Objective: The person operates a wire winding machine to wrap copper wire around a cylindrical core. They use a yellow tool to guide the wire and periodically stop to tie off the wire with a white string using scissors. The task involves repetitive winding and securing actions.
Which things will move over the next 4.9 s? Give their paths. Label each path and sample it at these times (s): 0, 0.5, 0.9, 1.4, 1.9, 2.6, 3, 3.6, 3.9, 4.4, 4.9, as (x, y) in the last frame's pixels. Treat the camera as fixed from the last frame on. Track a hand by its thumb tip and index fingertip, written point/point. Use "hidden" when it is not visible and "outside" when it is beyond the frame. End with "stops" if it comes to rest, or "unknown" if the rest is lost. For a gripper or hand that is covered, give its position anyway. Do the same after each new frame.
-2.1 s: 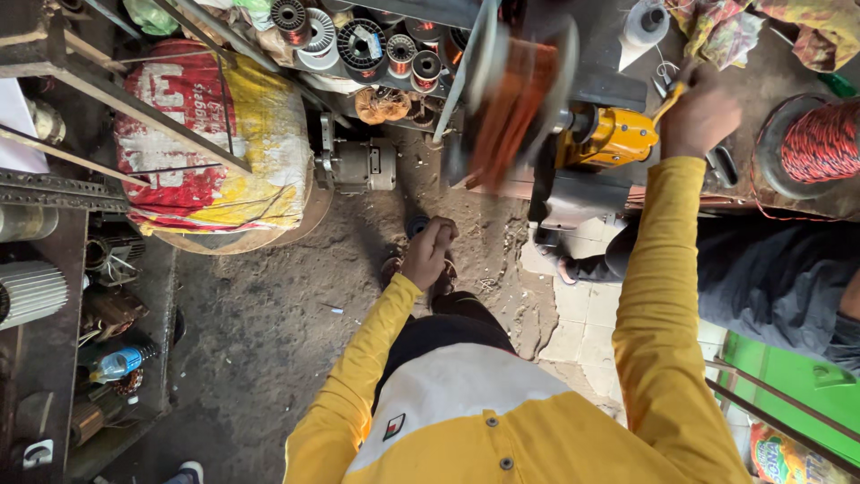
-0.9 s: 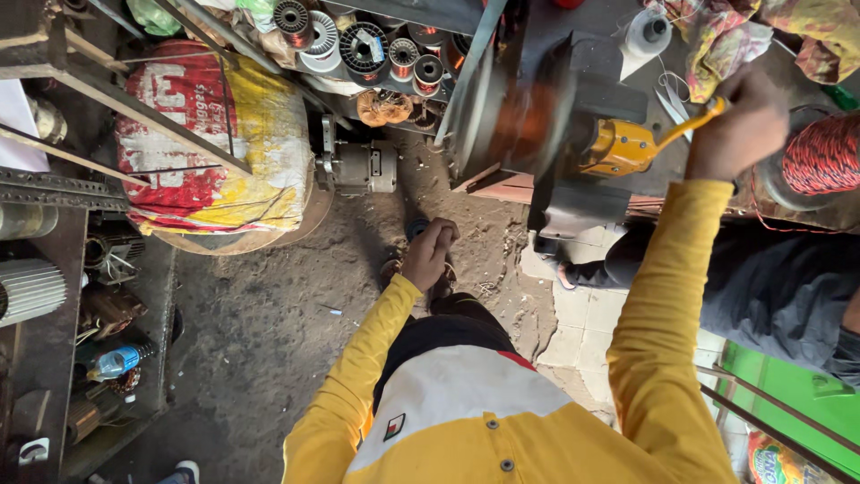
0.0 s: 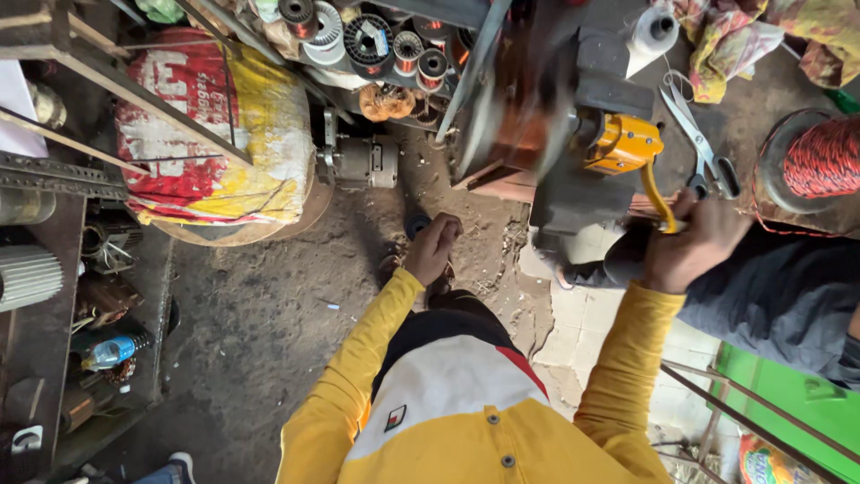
yellow crank handle: (658, 199) (693, 119) (660, 162) (673, 198) (687, 115) (639, 197) (682, 187) (689, 115) (665, 121) (655, 168) (652, 166)
winding frame with copper coil: (517, 101) (527, 92) (530, 83) (540, 93) (520, 111) (525, 88) (529, 96) (523, 102) (519, 118) (511, 120) (516, 85)
right hand: (684, 191)/(684, 220) (734, 78)/(722, 94) (642, 148)/(644, 158) (722, 185)/(714, 211) (718, 75)/(713, 98) (649, 190)/(647, 211) (738, 171)/(726, 199) (705, 90)/(716, 90) (671, 113)/(674, 105) (642, 139)/(652, 144) (627, 166)/(647, 151)

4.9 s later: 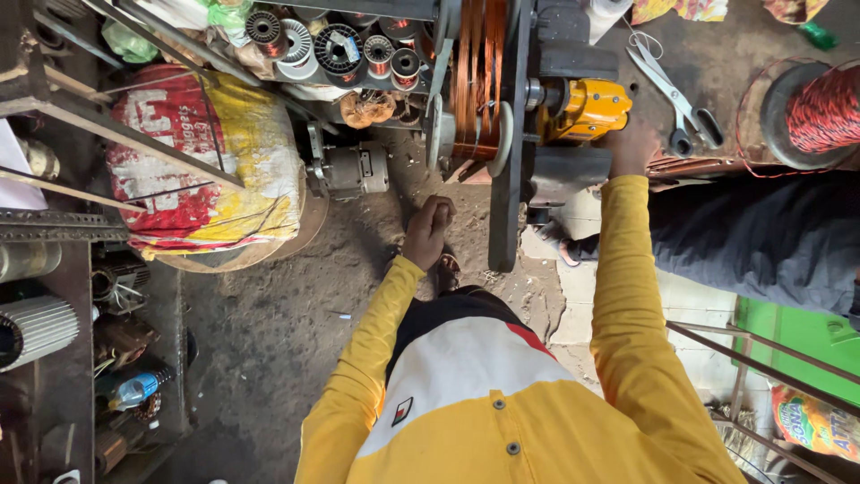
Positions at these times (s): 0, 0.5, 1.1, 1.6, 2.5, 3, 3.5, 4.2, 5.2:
winding frame with copper coil: (478, 78) (474, 87) (474, 87) (442, 79) (484, 79) (485, 90) (487, 85) (480, 86) (469, 58)
white string piece: (646, 44) (646, 44) (646, 44) (646, 44) (547, 57) (446, 70) (460, 116) (453, 102) (451, 91)
left hand: (447, 208)/(450, 210) (433, 256)/(439, 256) (435, 96)/(442, 91) (418, 129)/(423, 127) (454, 109)/(449, 84) (462, 124)/(442, 91) (463, 129)/(447, 98) (461, 137)/(449, 99) (444, 114)/(446, 102)
right hand: (597, 136)/(613, 118) (473, 234)/(476, 211) (452, 201)/(443, 188) (619, 178)/(609, 181) unknown

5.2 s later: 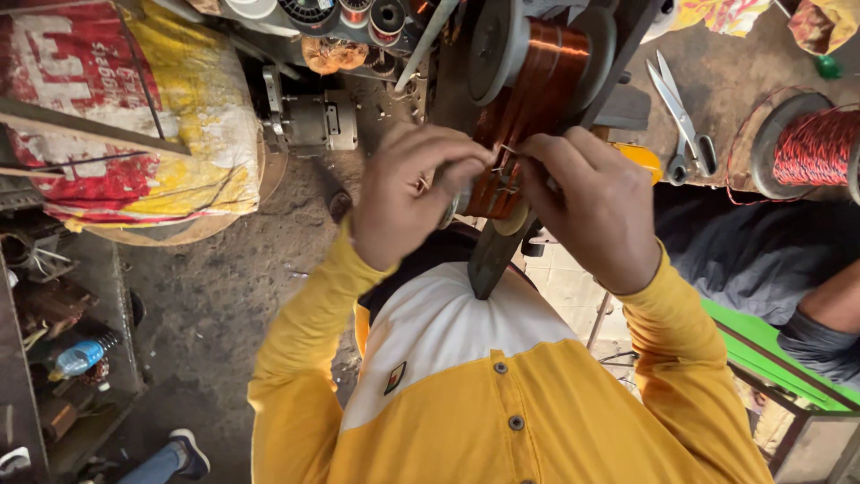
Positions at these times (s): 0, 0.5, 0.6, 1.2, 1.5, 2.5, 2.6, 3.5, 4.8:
black-handled scissors: (684, 124) (684, 124) (684, 124) (684, 124) (684, 124) (684, 124) (684, 124) (693, 122) (463, 193)
white string piece: (503, 151) (517, 149) (515, 152) (508, 164) (517, 154) (514, 160) (509, 167) (540, 144) (536, 149)
left hand: (481, 164)/(485, 146) (503, 157)/(497, 138) (495, 156)/(485, 140) (494, 164)/(499, 141) (496, 166)/(496, 146) (473, 180)/(483, 160) (474, 175)/(484, 157) (459, 177)/(453, 173) (449, 180)/(437, 172)
right hand: (525, 166)/(527, 150) (523, 154)/(530, 142) (524, 155)/(531, 143) (514, 197)/(514, 174) (518, 166)/(523, 153) (520, 196)/(524, 175) (540, 200)/(548, 180) (696, 179)/(704, 165) (436, 296)/(424, 251)

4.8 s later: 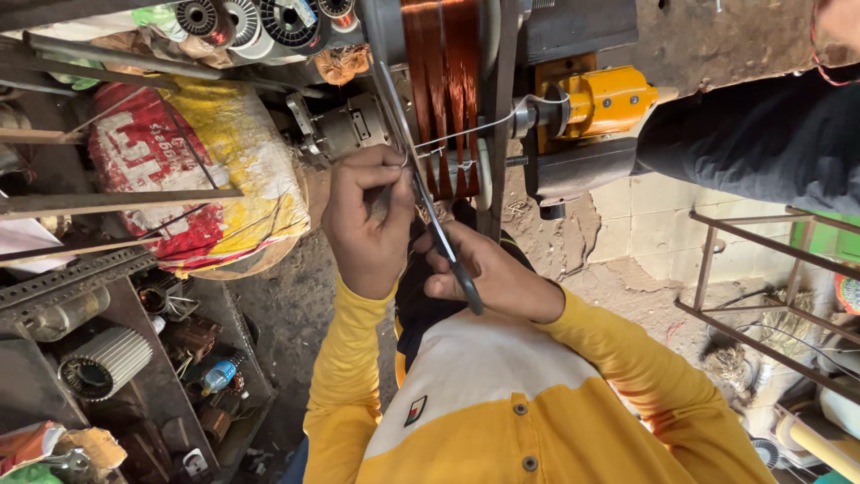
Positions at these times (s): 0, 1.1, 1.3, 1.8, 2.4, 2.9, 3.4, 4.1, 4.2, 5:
yellow crank handle: hidden hidden hidden hidden (674, 213) (674, 213) (674, 213) (674, 213) (674, 213) (655, 194)
winding frame with copper coil: (446, 91) (446, 91) (446, 91) (494, 159) (485, 137) (459, 112) (473, 116) (467, 69) (467, 69) (483, 49)
black-handled scissors: (423, 188) (723, 4) outside (766, 143) stops
left hand: (405, 179)/(389, 175) (670, 64)/(664, 57) (644, 31)/(636, 6) (419, 256)/(445, 196) (447, 290)/(461, 272) (432, 243)/(442, 229) (451, 328)/(462, 315) (435, 218)/(444, 215) (435, 216)/(444, 214) (434, 235)/(441, 234)
right hand: (424, 293)/(416, 248) (697, 79)/(737, 36) (708, 66)/(732, 35) (568, 321)/(604, 250) (535, 390)/(579, 289) (712, 212)/(747, 120) (527, 270)/(586, 164) (718, 60)/(730, 10) (670, 130)/(670, 90) (645, 130)/(658, 125)

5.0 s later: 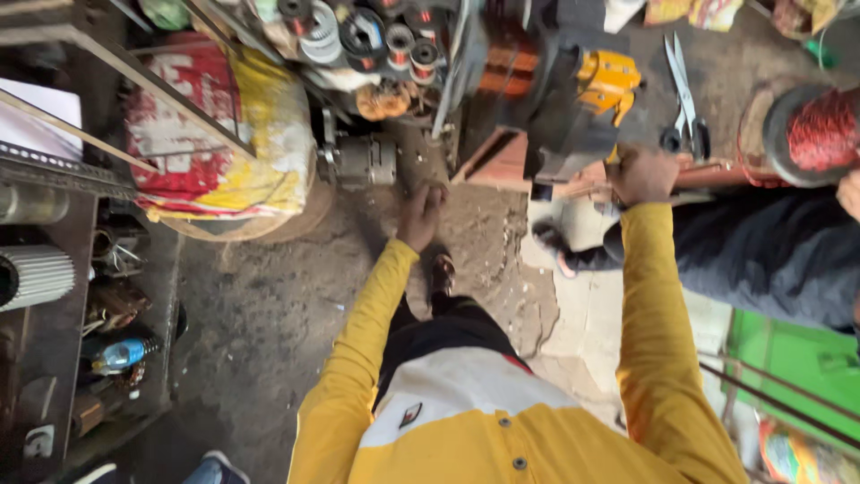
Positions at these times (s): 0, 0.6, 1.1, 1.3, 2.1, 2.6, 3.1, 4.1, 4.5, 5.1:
yellow crank handle: (614, 151) (631, 116) (653, 61) (638, 65) (634, 106) (634, 65) (613, 117) (609, 104) (644, 104) (627, 109)
winding frame with copper coil: (511, 65) (506, 36) (514, 57) (503, 87) (499, 63) (504, 96) (500, 49) (497, 74) (502, 49) (505, 76)
right hand: (609, 157)/(617, 156) (663, 130)/(662, 148) (693, 62)/(684, 64) (659, 69)/(656, 59) (678, 128)/(673, 142) (651, 66)/(651, 62) (628, 148)/(631, 159) (608, 141)/(612, 141) (701, 108)/(690, 129) (630, 97)/(628, 104)

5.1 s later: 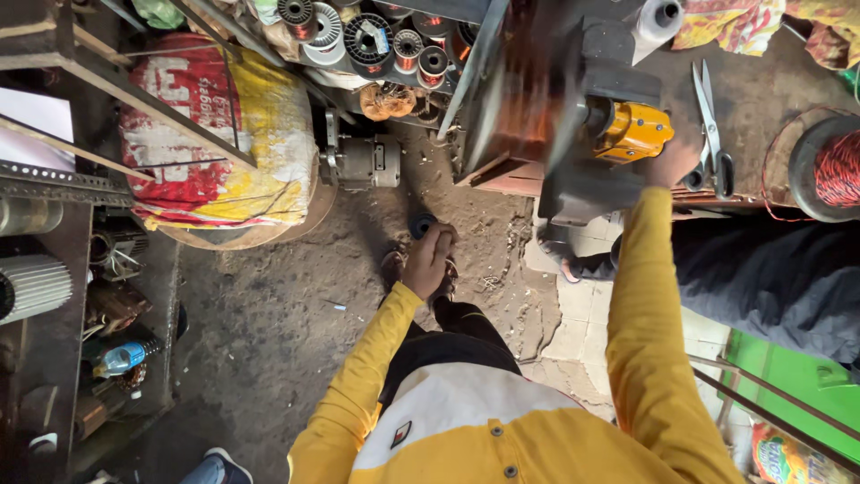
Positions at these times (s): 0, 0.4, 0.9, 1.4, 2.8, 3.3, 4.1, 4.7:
yellow crank handle: (658, 155) (656, 184) (688, 111) (640, 175) (676, 188) (669, 113) (697, 160) (640, 162)
winding frame with copper coil: (524, 97) (526, 105) (522, 91) (517, 105) (535, 85) (527, 111) (524, 118) (512, 98)
right hand: (659, 125)/(655, 132) (687, 186)/(677, 206) (722, 85)/(710, 78) (644, 186)/(644, 197) (716, 176)/(707, 201) (690, 98)/(684, 99) (755, 130)/(741, 154) (633, 144)/(638, 153)

